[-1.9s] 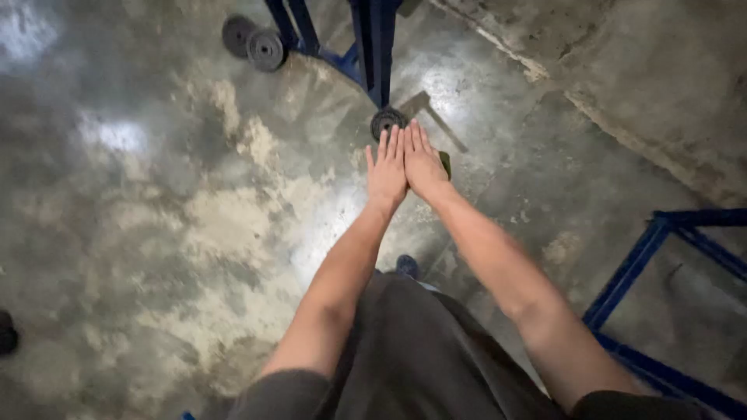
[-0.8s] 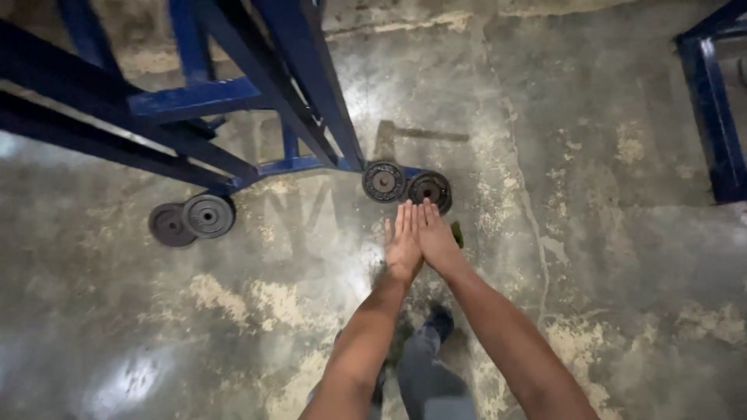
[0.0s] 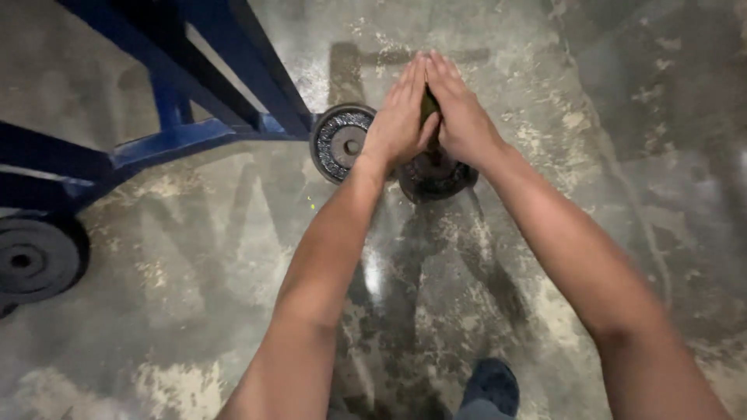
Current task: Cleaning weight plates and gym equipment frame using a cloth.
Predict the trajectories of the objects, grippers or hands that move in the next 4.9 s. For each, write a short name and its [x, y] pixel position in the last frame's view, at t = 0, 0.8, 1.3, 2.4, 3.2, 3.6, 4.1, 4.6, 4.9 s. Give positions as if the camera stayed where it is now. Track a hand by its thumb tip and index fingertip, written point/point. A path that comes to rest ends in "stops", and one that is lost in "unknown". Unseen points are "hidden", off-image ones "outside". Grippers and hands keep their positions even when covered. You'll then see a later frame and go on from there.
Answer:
green cloth: [430, 114] [432, 132] [450, 138] [452, 150] [446, 181] [457, 201] [462, 190] [470, 153] [475, 149]
left hand: [437, 117]/[421, 60] [426, 165]/[414, 133] [432, 156]/[438, 128] [445, 154]/[459, 129] [453, 219]/[436, 179] [437, 214]/[440, 184] [455, 207]/[457, 177] [441, 154]/[443, 118] [457, 160]/[454, 123]
right hand: [442, 107]/[427, 59] [434, 156]/[421, 131] [441, 153]/[443, 125] [446, 165]/[450, 141] [458, 220]/[441, 190] [451, 223]/[437, 195] [476, 222]/[458, 188] [448, 157]/[444, 132] [460, 164]/[455, 133]

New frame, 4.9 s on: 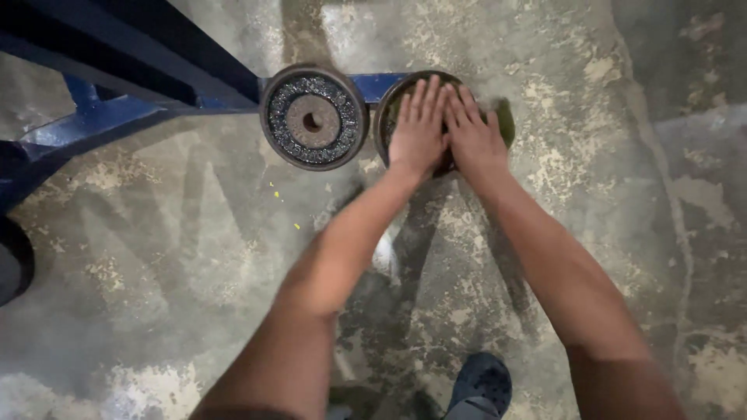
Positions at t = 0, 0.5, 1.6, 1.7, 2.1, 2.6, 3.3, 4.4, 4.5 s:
green cloth: [469, 119] [460, 172] [415, 171] [411, 173] [450, 186] [464, 202] [478, 198] [484, 161] [485, 161]
small dark weight plate: [427, 123] [427, 123] [427, 123] [427, 123] [427, 123] [430, 122] [458, 132] [459, 115] [443, 111]
left hand: [447, 132]/[442, 86] [431, 184]/[445, 150] [392, 182]/[405, 151] [392, 183]/[402, 153] [427, 186]/[441, 160] [417, 168]/[442, 142] [466, 165]/[471, 141] [444, 104]/[450, 67] [423, 92]/[426, 62]
right hand: [450, 137]/[444, 99] [448, 201]/[445, 163] [408, 204]/[407, 164] [411, 203]/[405, 167] [455, 198]/[448, 170] [456, 203]/[446, 168] [497, 206]/[492, 166] [508, 147]/[516, 104] [507, 150]/[512, 108]

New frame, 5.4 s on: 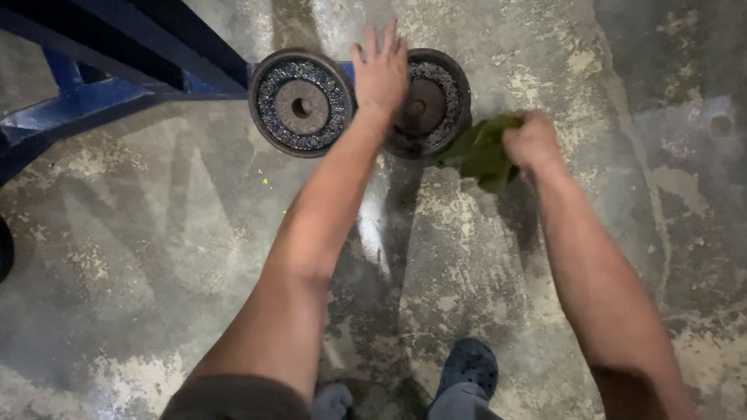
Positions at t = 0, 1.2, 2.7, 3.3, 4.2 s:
green cloth: [481, 152] [461, 95] [421, 133] [431, 152] [442, 152]
left hand: [396, 63]/[401, 41] [450, 127]/[471, 100] [422, 166]/[423, 135] [407, 178]/[426, 154] [409, 175]/[426, 144]
right hand: [512, 128]/[511, 114] [457, 130]/[465, 100] [434, 182]/[414, 147] [420, 192]/[408, 155] [422, 193]/[411, 157]

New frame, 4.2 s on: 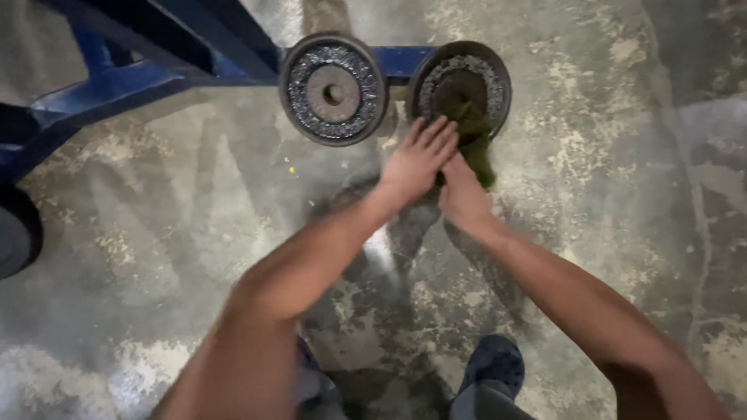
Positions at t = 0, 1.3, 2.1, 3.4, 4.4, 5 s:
green cloth: [469, 142] [472, 164] [474, 72] [440, 104] [476, 158] [379, 144]
left hand: [433, 165]/[452, 134] [486, 129]/[501, 95] [456, 87]/[463, 50] [428, 112]/[432, 77] [452, 176]/[460, 145] [369, 122]/[369, 94]
right hand: [447, 184]/[438, 147] [484, 153]/[488, 125] [472, 120]/[462, 77] [435, 136]/[430, 113] [466, 189]/[461, 157] [403, 136]/[374, 97]

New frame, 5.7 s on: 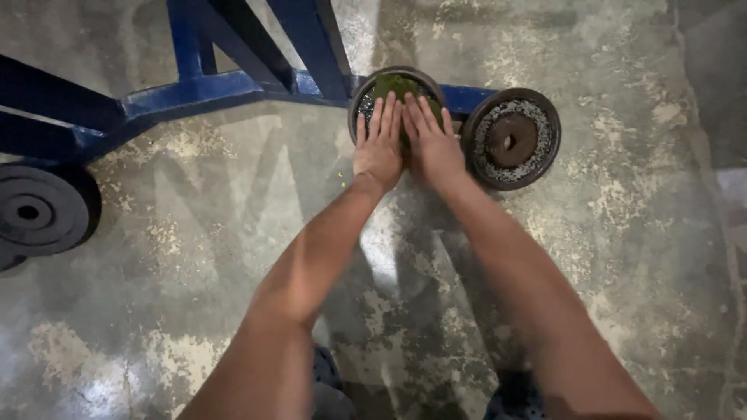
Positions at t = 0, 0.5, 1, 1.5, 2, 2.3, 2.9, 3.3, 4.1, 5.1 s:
small dark weight plate: [511, 139] [511, 139] [517, 136] [498, 186] outside outside hidden hidden hidden hidden
left hand: [397, 140]/[398, 100] [515, 164]/[516, 128] [498, 154]/[497, 112] [460, 166]/[449, 148] outside/[378, 389] outside unknown
right hand: [417, 141]/[407, 102] [524, 168]/[541, 133] [543, 141]/[570, 116] [524, 180]/[547, 160] outside outside unknown

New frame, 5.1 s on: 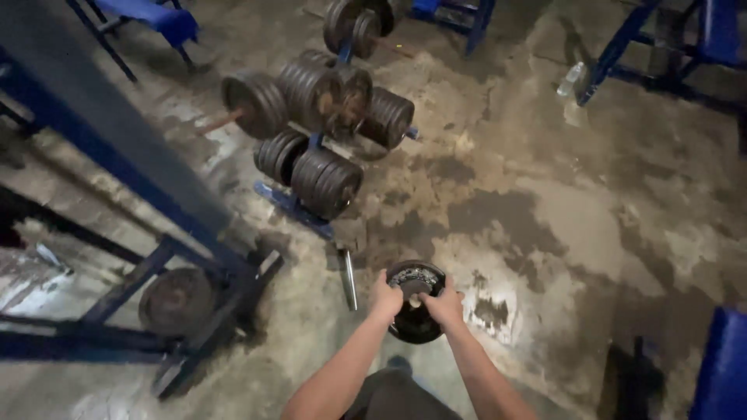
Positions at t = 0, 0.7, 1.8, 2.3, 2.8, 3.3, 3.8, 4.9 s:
small dark weight plate: [414, 301] [442, 131] [426, 59] [414, 58] [406, 55] [389, 51] [382, 69] [368, 26]
left hand: [398, 285]/[386, 267] [431, 123]/[415, 118] [420, 56]/[407, 62] [413, 55]/[404, 59] [405, 53]/[396, 50] [390, 43]/[376, 39] [365, 82]/[368, 85] [383, 72]/[370, 77]
right hand: [419, 296]/[448, 274] [445, 116]/[464, 113] [428, 38]/[422, 57] [418, 47]/[412, 60] [412, 53]/[406, 66] [391, 55]/[385, 62] [399, 44]/[396, 58] [387, 83]/[372, 84]

